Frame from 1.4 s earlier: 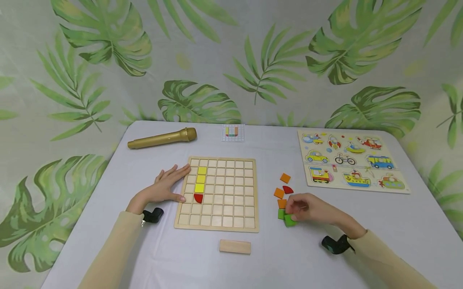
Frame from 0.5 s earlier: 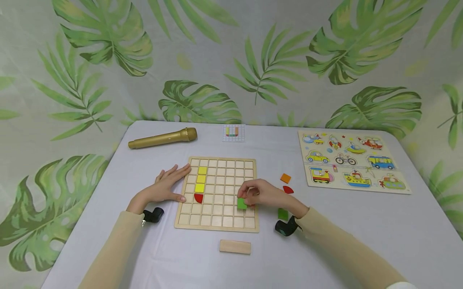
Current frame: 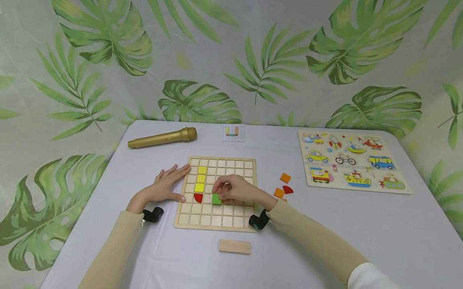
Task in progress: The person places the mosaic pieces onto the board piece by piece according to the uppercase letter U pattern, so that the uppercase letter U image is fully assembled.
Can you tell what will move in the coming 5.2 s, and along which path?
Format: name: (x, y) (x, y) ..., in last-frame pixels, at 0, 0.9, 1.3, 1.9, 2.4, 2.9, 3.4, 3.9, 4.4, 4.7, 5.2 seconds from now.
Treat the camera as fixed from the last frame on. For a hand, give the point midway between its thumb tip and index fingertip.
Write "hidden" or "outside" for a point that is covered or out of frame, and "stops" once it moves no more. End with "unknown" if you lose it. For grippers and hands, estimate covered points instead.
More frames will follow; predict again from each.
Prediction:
right hand: (220, 195) (212, 194) (212, 193) (209, 195) (207, 193) (229, 186) (261, 188) (278, 193) (282, 207) (282, 211) (283, 213)

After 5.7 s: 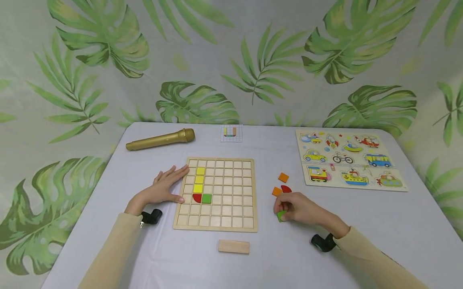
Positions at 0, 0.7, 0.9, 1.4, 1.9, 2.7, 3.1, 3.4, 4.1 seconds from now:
green square tile: (282, 216) (265, 204) (255, 201) (232, 198) (218, 198) stops
right hand: (280, 214) (264, 200) (256, 197) (234, 193) (220, 194) (219, 196) (222, 192) (238, 187) (286, 180)

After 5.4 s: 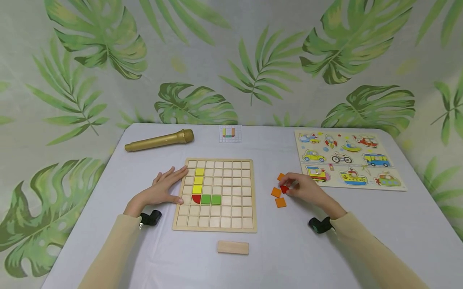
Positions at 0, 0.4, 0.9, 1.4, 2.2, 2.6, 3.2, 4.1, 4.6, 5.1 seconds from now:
red quarter-circle tile: (284, 189) (287, 189) (282, 189) (261, 192) (227, 198) stops
right hand: (286, 189) (286, 188) (283, 184) (263, 188) (233, 195) (230, 196) (230, 196) (267, 186) (279, 190) (281, 197)

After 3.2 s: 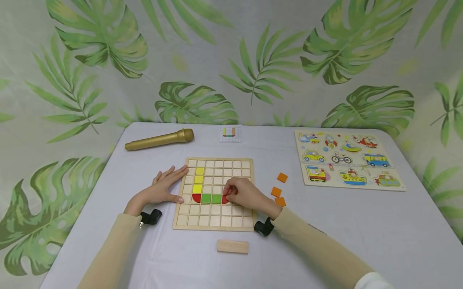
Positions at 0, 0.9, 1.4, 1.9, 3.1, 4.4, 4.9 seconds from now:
orange square tile: (281, 201) (281, 201) (281, 201) (281, 201) (269, 197) (228, 189) (226, 190)
right hand: (230, 195) (267, 185) (279, 190) (281, 196) (271, 193) (230, 185) (230, 186)

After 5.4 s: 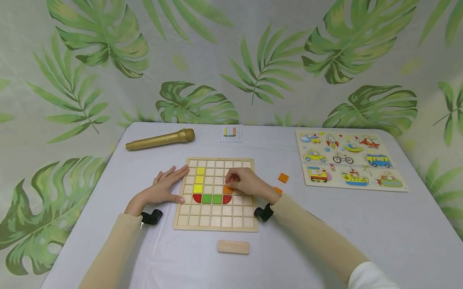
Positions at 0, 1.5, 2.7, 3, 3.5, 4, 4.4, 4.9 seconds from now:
orange square tile: (279, 191) (279, 191) (278, 193) (277, 194) (262, 189) (245, 183) (234, 181) (229, 180)
right hand: (231, 184) (279, 181) (279, 192) (279, 192) (265, 185) (248, 179) (237, 177) (232, 178)

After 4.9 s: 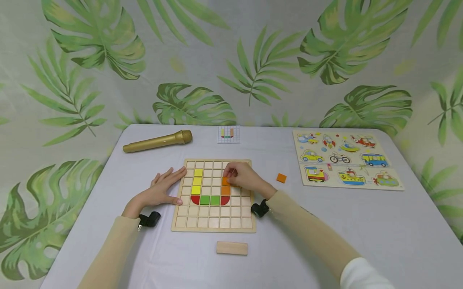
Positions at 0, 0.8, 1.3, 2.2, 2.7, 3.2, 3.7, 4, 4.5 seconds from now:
orange square tile: (281, 178) (281, 178) (281, 178) (281, 178) (280, 178) (276, 179) (254, 176) (238, 174) hidden
right hand: (230, 178) (232, 177) (260, 170) (283, 176) (281, 178) (279, 176) (256, 172) (241, 171) unknown

